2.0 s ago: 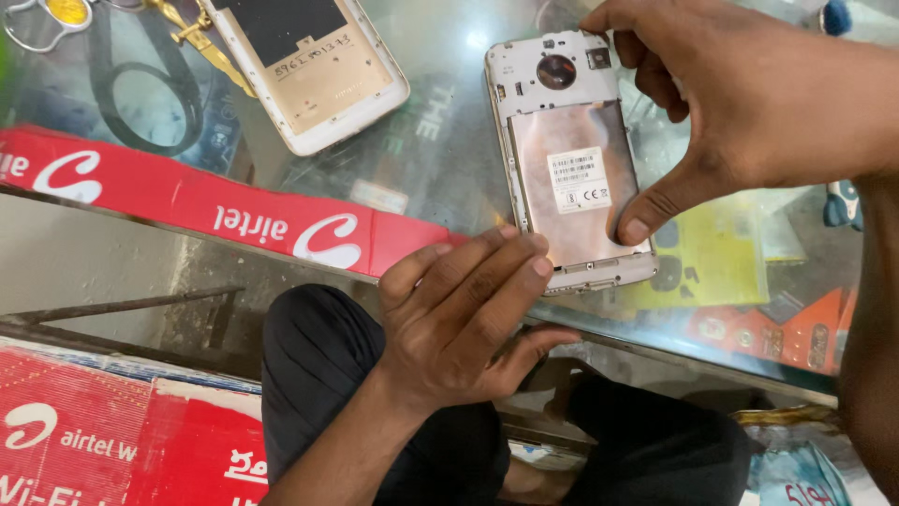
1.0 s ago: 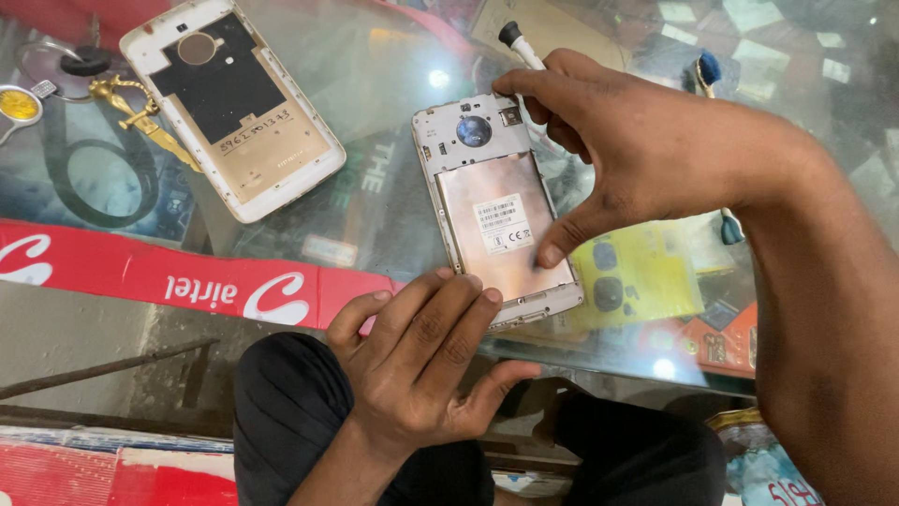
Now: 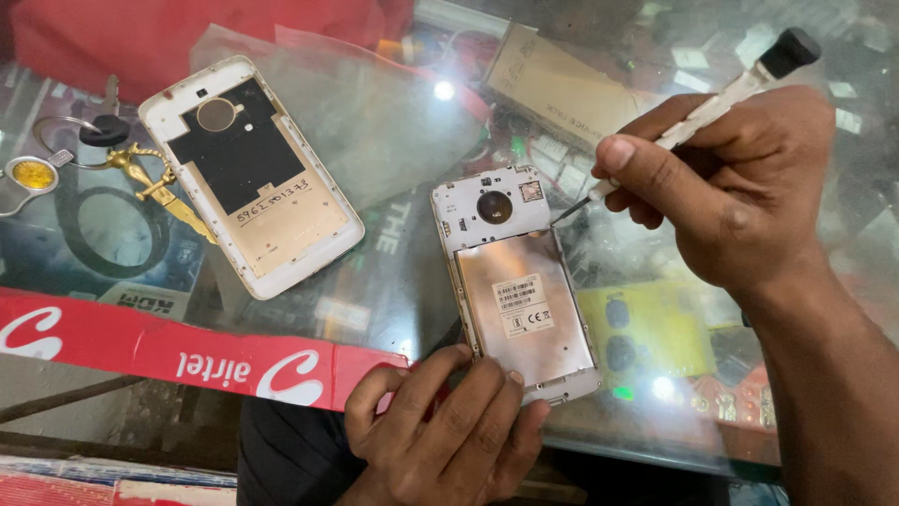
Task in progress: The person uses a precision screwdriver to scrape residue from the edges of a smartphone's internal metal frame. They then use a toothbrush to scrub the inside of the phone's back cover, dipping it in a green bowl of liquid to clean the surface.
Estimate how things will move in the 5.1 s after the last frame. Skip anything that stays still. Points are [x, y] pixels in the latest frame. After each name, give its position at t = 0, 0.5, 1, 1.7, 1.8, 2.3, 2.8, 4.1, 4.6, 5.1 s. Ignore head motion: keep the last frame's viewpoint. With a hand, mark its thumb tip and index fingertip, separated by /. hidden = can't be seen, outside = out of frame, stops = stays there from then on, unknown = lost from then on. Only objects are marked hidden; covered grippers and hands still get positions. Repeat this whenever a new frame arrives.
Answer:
white precision screwdriver with black cap: [688, 126] [660, 147] [679, 136] [727, 386] [734, 425] [657, 431] [621, 441] [715, 289] [441, 208] [426, 214]
smartphone with exposed metal frame: [515, 288] [514, 288] [514, 290] [514, 290] [513, 288] [516, 299] [514, 289] [509, 297] [481, 292] [476, 294]
left hand: [532, 395]/[510, 375] [534, 399]/[510, 385] [532, 398]/[510, 385] [529, 395]/[508, 381] [529, 395]/[509, 381] [530, 413]/[536, 365] [546, 399]/[542, 349] [569, 381]/[554, 327] [540, 367]/[515, 346] [528, 368]/[511, 341]
right hand: [615, 139]/[620, 170] [585, 163]/[598, 193] [604, 144]/[616, 181] [745, 384]/[714, 312] [701, 442]/[672, 365] [603, 400]/[629, 360] [592, 389]/[594, 357] [673, 282]/[650, 277] [410, 217]/[417, 196] [404, 219]/[408, 202]

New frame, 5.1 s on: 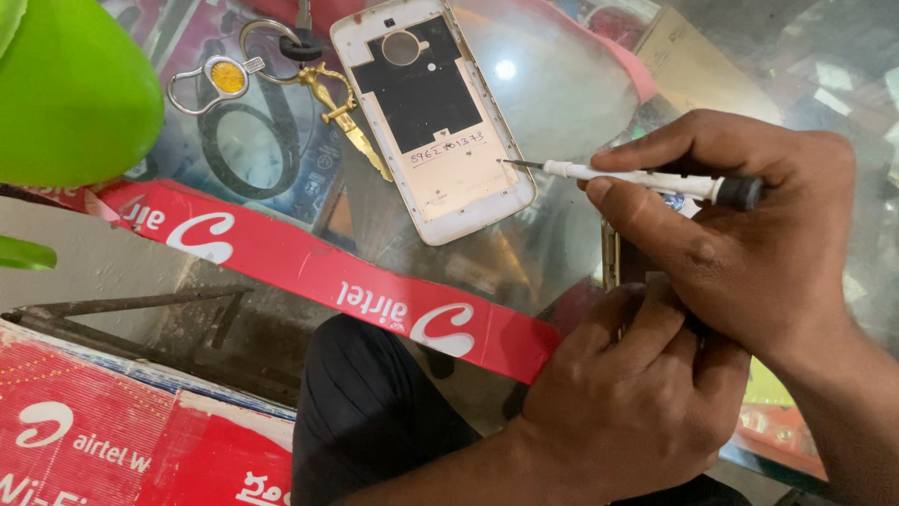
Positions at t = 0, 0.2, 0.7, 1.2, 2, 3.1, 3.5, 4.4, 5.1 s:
white precision screwdriver with black cap: [635, 179] [631, 177] [649, 177] outside outside outside outside [891, 437] [895, 440]
smartphone with exposed metal frame: [655, 271] [654, 270] [658, 271] [682, 282] [688, 276] [683, 281] [683, 285] [679, 286] [693, 288]
left hand: [712, 356]/[688, 326] [717, 355]/[689, 324] [719, 360]/[697, 325] [741, 352]/[720, 318] [725, 359]/[734, 311] [706, 369]/[728, 319] [703, 371]/[722, 330] [702, 377]/[715, 341] [715, 364]/[769, 347]
right hand: [608, 180]/[614, 163] [606, 179]/[608, 162] [619, 170]/[624, 156] outside outside/[894, 383] [879, 416]/[891, 427] [894, 437]/[895, 432] [872, 429]/[873, 423] [868, 425]/[872, 419]

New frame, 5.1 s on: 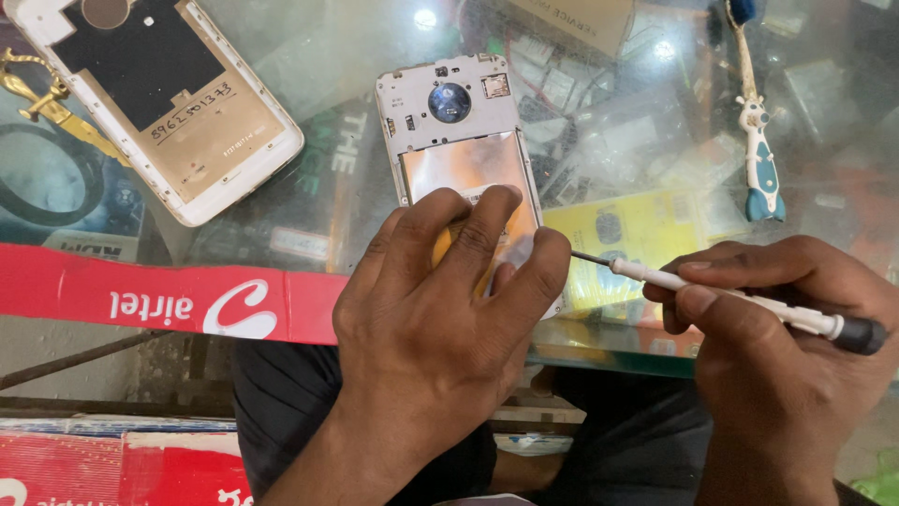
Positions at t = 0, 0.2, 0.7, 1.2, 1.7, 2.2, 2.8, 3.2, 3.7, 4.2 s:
left hand: [518, 267]/[547, 234] [510, 273]/[552, 245] [520, 282]/[540, 239] [514, 298]/[541, 239] [514, 294]/[540, 240] [500, 292]/[538, 248] [504, 293]/[541, 250] [504, 288]/[529, 244] unknown

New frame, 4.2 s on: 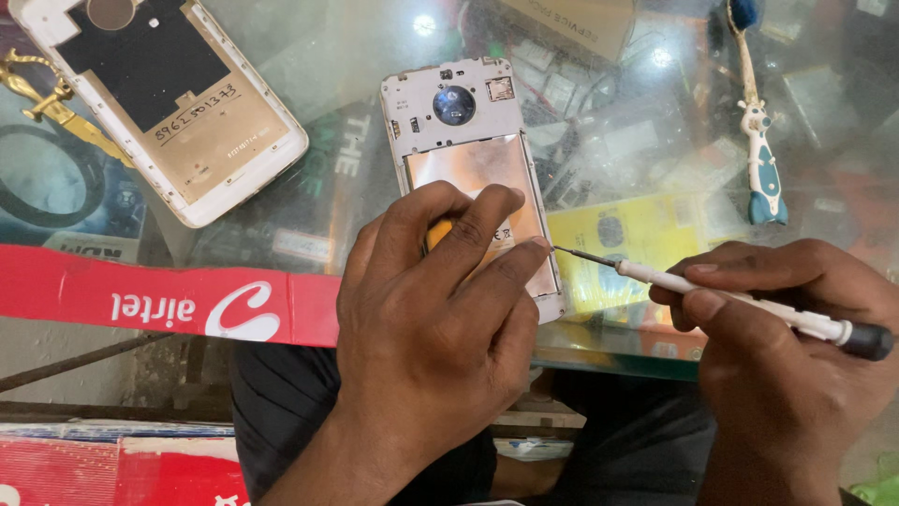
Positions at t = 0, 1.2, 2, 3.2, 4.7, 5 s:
white precision screwdriver with black cap: [725, 297] [724, 301] [743, 294] [684, 202] [665, 182] [691, 200]
left hand: [515, 289]/[533, 250] [536, 341]/[534, 257] [539, 327]/[536, 255] [539, 318]/[533, 254] stops
right hand: [710, 300]/[709, 290] [699, 301]/[710, 290] [673, 276]/[680, 267] [601, 236]/[813, 142] [593, 240]/[816, 117] [596, 232]/[812, 138]

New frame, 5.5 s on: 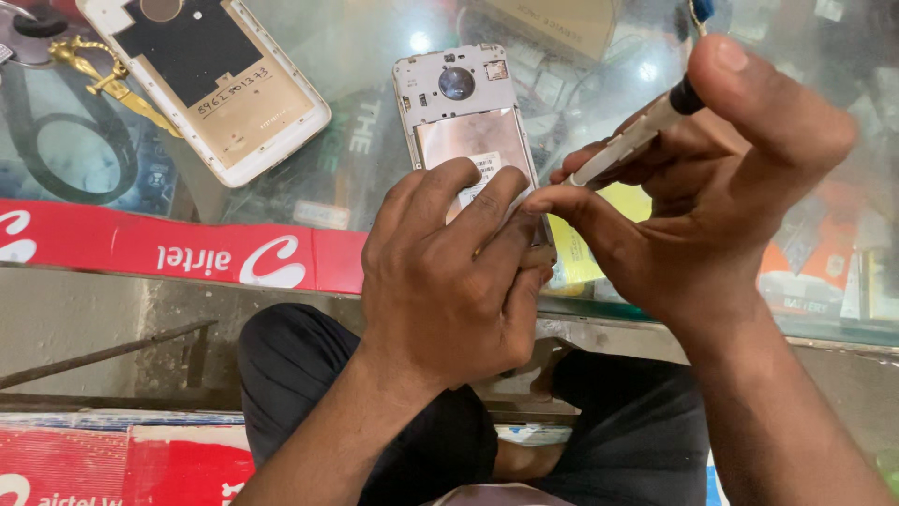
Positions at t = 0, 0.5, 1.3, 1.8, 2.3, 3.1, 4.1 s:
white precision screwdriver with black cap: [628, 142] [822, 162] [684, 143] [464, 70] [465, 98] [362, 40] [437, 41]
left hand: [535, 264]/[530, 213] [535, 280]/[524, 209] [472, 332]/[458, 297] [493, 313]/[479, 254] [485, 314]/[479, 266] [490, 309]/[482, 258] [492, 305]/[481, 251]
right hand: [542, 203]/[718, 75] [731, 147]/[889, 149] [663, 139]/[635, 107] [446, 65]/[437, 56] [439, 92]/[438, 83] [340, 34]/[343, 39] [424, 41]/[425, 56]

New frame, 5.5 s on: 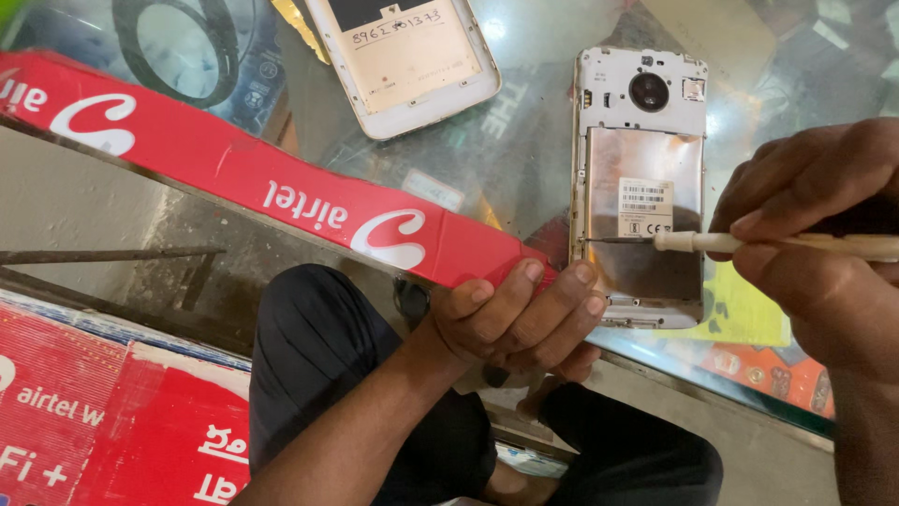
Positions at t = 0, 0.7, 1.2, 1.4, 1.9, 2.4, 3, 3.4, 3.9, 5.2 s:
white precision screwdriver with black cap: [773, 245] [765, 244] [777, 179] [770, 140] [759, 155] [751, 156] [753, 159] [754, 157] [741, 184] [743, 172]
left hand: [575, 350]/[599, 295] [576, 350]/[596, 298] [575, 350]/[598, 298] [574, 350]/[596, 294] [572, 353]/[596, 294] [574, 347]/[598, 295] [574, 349]/[597, 296] [576, 352]/[598, 297] [575, 356]/[611, 281] [581, 361]/[608, 283]
right hand: [759, 245]/[766, 213] [733, 242]/[756, 224] [769, 180]/[771, 171] [742, 174]/[716, 169] [691, 179]/[681, 173] [678, 177]/[682, 176] [667, 195]/[682, 168] [639, 205]/[639, 184] [628, 224]/[636, 189] [617, 220]/[669, 168]

